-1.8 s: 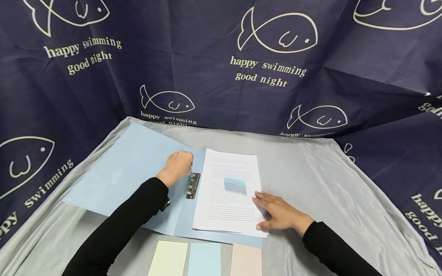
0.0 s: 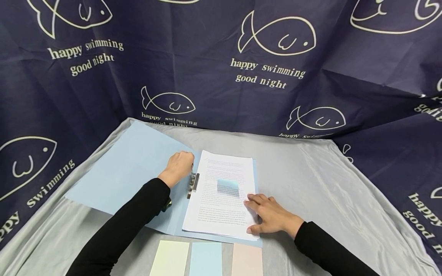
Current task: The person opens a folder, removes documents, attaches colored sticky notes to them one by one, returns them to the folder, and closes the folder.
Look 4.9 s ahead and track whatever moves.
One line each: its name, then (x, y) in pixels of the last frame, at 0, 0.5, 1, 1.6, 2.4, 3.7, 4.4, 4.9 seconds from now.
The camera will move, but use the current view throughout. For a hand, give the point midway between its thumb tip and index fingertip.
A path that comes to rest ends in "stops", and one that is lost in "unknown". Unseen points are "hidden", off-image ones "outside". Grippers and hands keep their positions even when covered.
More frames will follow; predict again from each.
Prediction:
light blue folder: (155, 172) (155, 172) (155, 172) (155, 172) (155, 172) (155, 172) (155, 172) (158, 182)
left hand: (187, 167) (185, 168) (184, 171) (181, 188) (183, 206) (183, 188) (114, 153) (88, 165)
right hand: (245, 218) (259, 206) stops

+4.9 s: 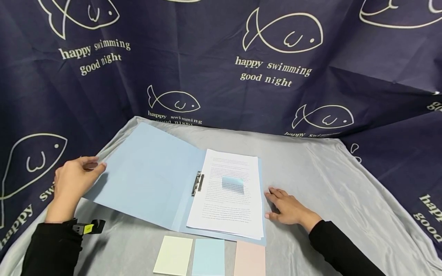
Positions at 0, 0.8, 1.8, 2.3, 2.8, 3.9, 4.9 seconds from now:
light blue folder: (162, 179) (162, 178) (172, 173) (178, 170) (194, 175) (227, 185) (227, 190)

